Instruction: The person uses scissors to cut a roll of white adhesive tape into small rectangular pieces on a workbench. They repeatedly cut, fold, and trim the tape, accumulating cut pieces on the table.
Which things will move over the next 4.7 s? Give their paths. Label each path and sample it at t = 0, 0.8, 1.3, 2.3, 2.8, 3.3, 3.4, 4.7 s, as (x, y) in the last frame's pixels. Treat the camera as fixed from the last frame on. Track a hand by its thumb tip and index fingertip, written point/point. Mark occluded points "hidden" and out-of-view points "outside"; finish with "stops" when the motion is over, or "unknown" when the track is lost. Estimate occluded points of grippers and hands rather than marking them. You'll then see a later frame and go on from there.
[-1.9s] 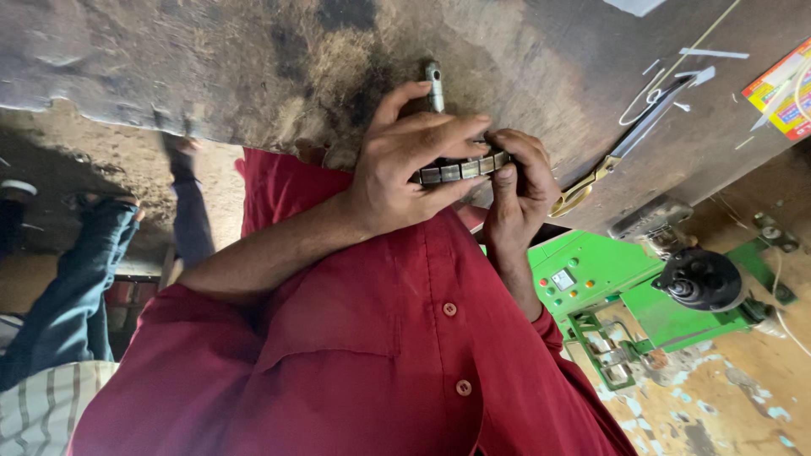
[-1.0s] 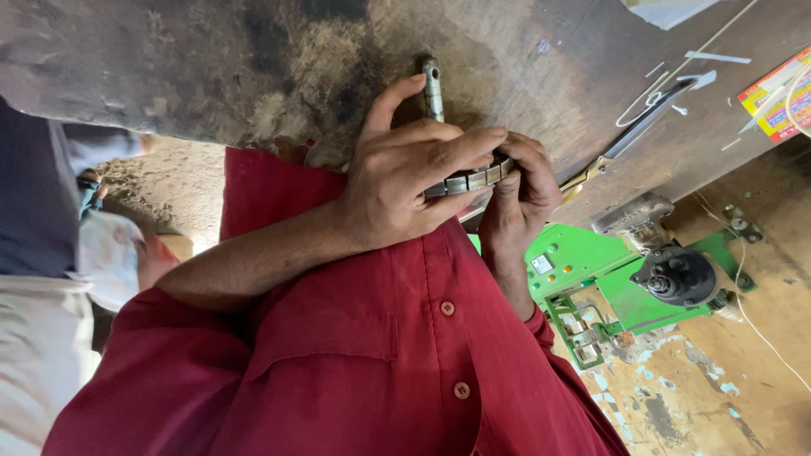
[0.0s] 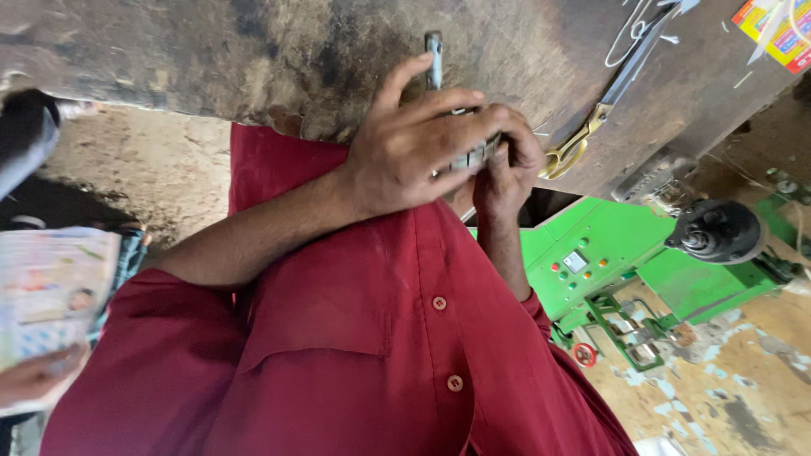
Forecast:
round slotted metal stator with shaft: (469, 152) (481, 119) (482, 155) (386, 89) stops
large brass-handled scissors: (601, 109) (601, 109) (601, 109) (556, 155) (536, 232) (506, 256) (502, 263) (483, 259)
small white tape piece: hidden (515, 141) (528, 195) (567, 289) (556, 309) (586, 354) (577, 359) (541, 334)
left hand: (480, 160)/(491, 117) (502, 141)/(528, 104) (512, 213)/(532, 186) (550, 290)/(579, 279) (551, 303)/(606, 286) (562, 349)/(595, 355) (558, 351)/(590, 360) (525, 333)/(545, 337)
right hand: (499, 149)/(495, 120) (522, 139)/(526, 138) (534, 188)/(531, 186) (549, 211)/(530, 214) (534, 343)/(499, 276) (484, 351)/(496, 291) (484, 356)/(498, 295) (457, 305)/(489, 291)

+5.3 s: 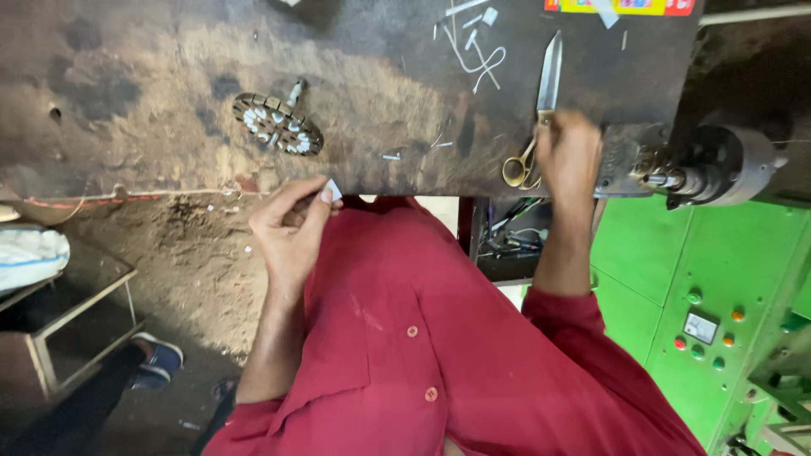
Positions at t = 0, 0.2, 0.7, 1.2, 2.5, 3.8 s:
large brass-handled scissors: (542, 120) (518, 140) stops
small white tape piece: (332, 190) (329, 187) (273, 153) (280, 127) (321, 135) hidden
left hand: (324, 192)/(323, 178) (322, 190)/(321, 175) (263, 157)/(262, 138) (270, 130)/(267, 111) (314, 138)/(312, 119) (341, 133)/(339, 114)
right hand: (542, 124)/(549, 117) outside outside outside outside outside

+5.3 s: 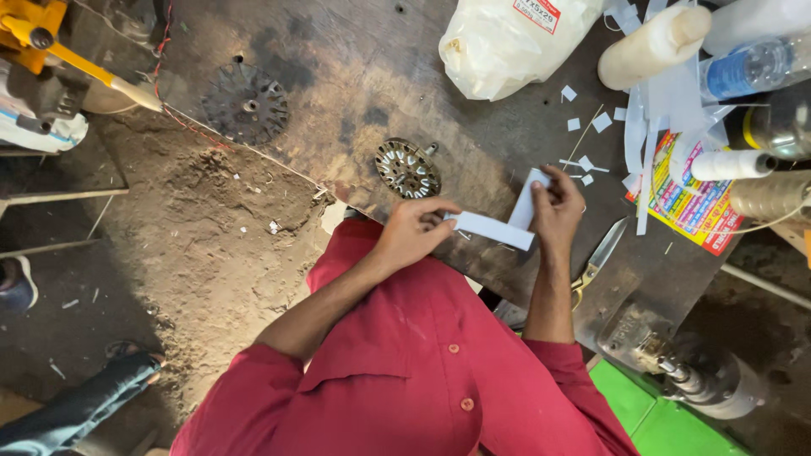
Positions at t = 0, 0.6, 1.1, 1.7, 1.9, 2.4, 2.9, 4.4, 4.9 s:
large brass-handled scissors: (590, 270) (590, 270) (590, 270) (594, 281) (596, 280) (504, 283) (510, 280) (581, 215) (557, 208)
small white tape piece: hidden (500, 231) hidden hidden hidden hidden hidden hidden (465, 256)
wide white tape strip: (492, 229) (512, 264) (484, 264) (478, 219) (481, 216) (500, 221) (493, 218) (502, 265) (496, 278)
narrow white tape strip: (527, 203) (531, 187) stops
left hand: (452, 223)/(456, 211) (497, 236)/(505, 225) (481, 273)/(489, 263) (487, 226)/(489, 211) (492, 220)/(493, 208) (515, 220)/(514, 214) (507, 214)/(505, 210) (476, 291)/(473, 284) (479, 250)/(494, 252)
right hand: (537, 184)/(545, 169) (542, 272)/(549, 269) (500, 277)/(515, 260) (565, 300)/(590, 287) (570, 309)/(592, 296) (533, 340)/(488, 319) (543, 338)/(494, 315) (528, 244)/(545, 236) (514, 247)/(526, 239)

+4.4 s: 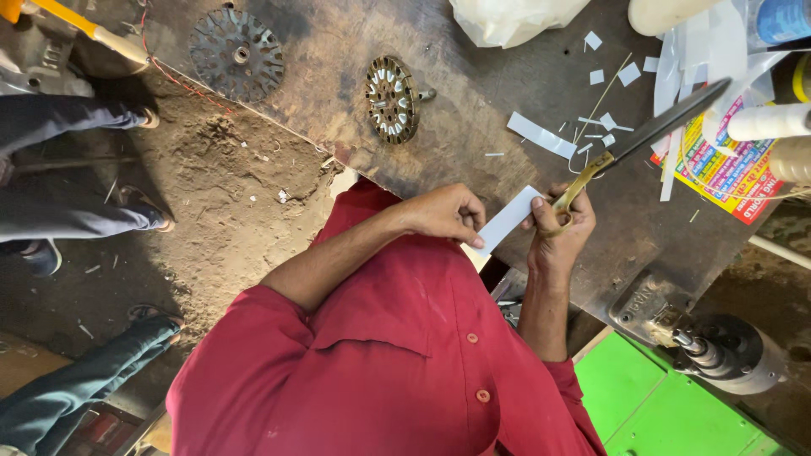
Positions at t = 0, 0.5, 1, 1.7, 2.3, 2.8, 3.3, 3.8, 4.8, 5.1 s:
large brass-handled scissors: (599, 165) (572, 157) (594, 164) (523, 212) (516, 208) (581, 209) (538, 197) (633, 222) (642, 212) (642, 212)
wide white tape strip: (508, 219) (501, 233) (486, 156) (496, 141) (493, 144) (485, 161) (471, 194) (447, 198) (450, 194) (448, 191)
narrow white tape strip: (541, 136) (541, 136) (541, 136) (541, 136) (541, 136) (541, 136) (541, 136) (541, 136) (688, 163) (655, 155)
looped white string: (580, 149) (580, 149) (580, 149) (580, 149) (580, 149) (580, 149) (580, 149) (580, 149) (696, 154) (675, 144)
left hand: (478, 246)/(476, 238) (485, 202)/(501, 205) (498, 161)/(497, 163) (499, 138)/(483, 147) (492, 141)/(474, 149) (484, 169)/(487, 151) (468, 201)/(469, 193) (441, 204)/(445, 195) (447, 202)/(450, 197) (446, 198)/(449, 193)
right hand: (538, 197)/(556, 189) (522, 200)/(536, 193) (580, 215)/(555, 203) (546, 270)/(500, 249) (549, 263)/(498, 250) (564, 254)/(544, 240) (500, 229)/(504, 233) (603, 249)/(616, 248) (625, 142)/(645, 131) (668, 152)/(683, 147)

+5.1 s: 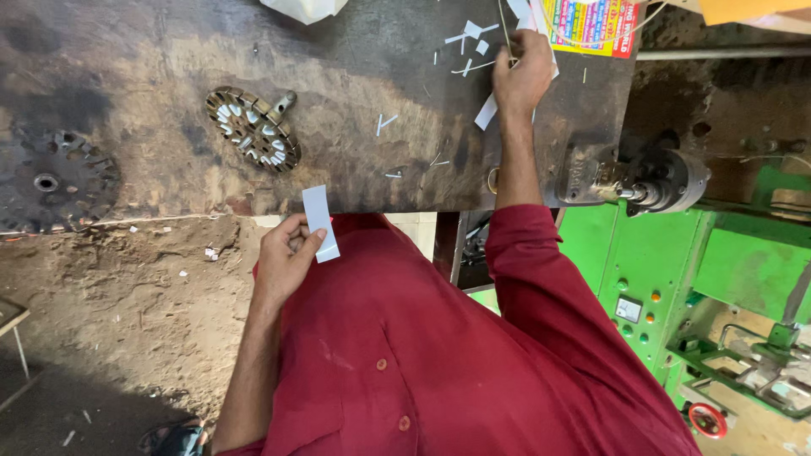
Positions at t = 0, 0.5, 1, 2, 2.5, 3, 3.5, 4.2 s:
wide white tape strip: (319, 224) (319, 224) (323, 228) (320, 258) (339, 270) (327, 249) (365, 146) (379, 150)
looped white string: (494, 60) (461, 48) (460, 63) (282, 154) (244, 147) (374, 77) (444, 75) (444, 75)
left hand: (322, 233)/(323, 224) (322, 234)/(322, 225) (325, 237)/(326, 231) (323, 263)/(322, 255) (338, 275)/(333, 255) (326, 259)/(324, 248) (332, 177)/(341, 168) (342, 191)/(336, 183)
right hand: (503, 47)/(513, 37) (467, 51)/(477, 26) (390, 80)/(428, 41) (383, 166)/(388, 133) (263, 209)/(241, 173) (371, 125)/(366, 123) (371, 177)/(375, 158) (380, 174)/(384, 162)

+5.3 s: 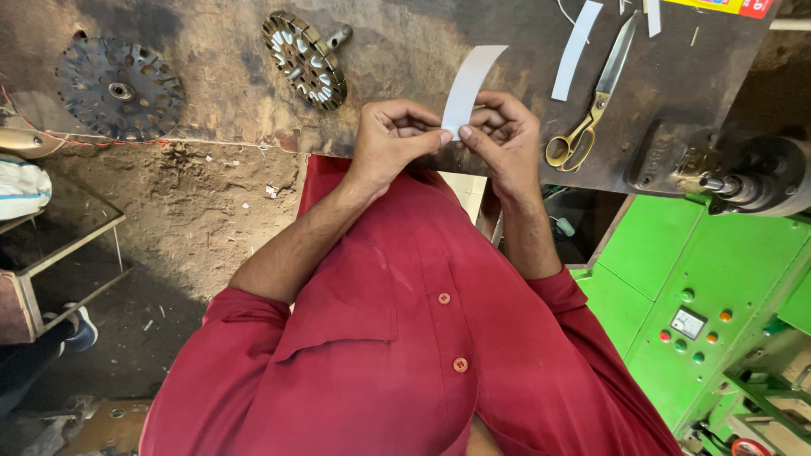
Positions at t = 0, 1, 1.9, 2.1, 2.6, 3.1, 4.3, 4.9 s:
large brass-handled scissors: (599, 101) (599, 101) (597, 105) (600, 125) (490, 178) (481, 167) (477, 160) (474, 144)
small white tape piece: (452, 134) (461, 147) (465, 130) (470, 124) (474, 102) (472, 105) (471, 103) hidden
wide white tape strip: (468, 89) (482, 96) (481, 78) (485, 70) (488, 60) (484, 66) (479, 65) (477, 6)
left hand: (443, 133)/(440, 121) (450, 146)/(447, 133) (452, 133)/(448, 119) (453, 128)/(450, 110) (458, 107)/(454, 90) (458, 113)/(453, 95) (453, 107)/(450, 88) (442, 96)/(445, 37)
right hand: (464, 128)/(471, 98) (475, 138)/(487, 109) (567, 145)/(591, 127) (586, 147)/(587, 158) (514, 249)/(477, 219) (499, 240)/(467, 209) (457, 208)/(465, 210) (464, 195)/(465, 197)

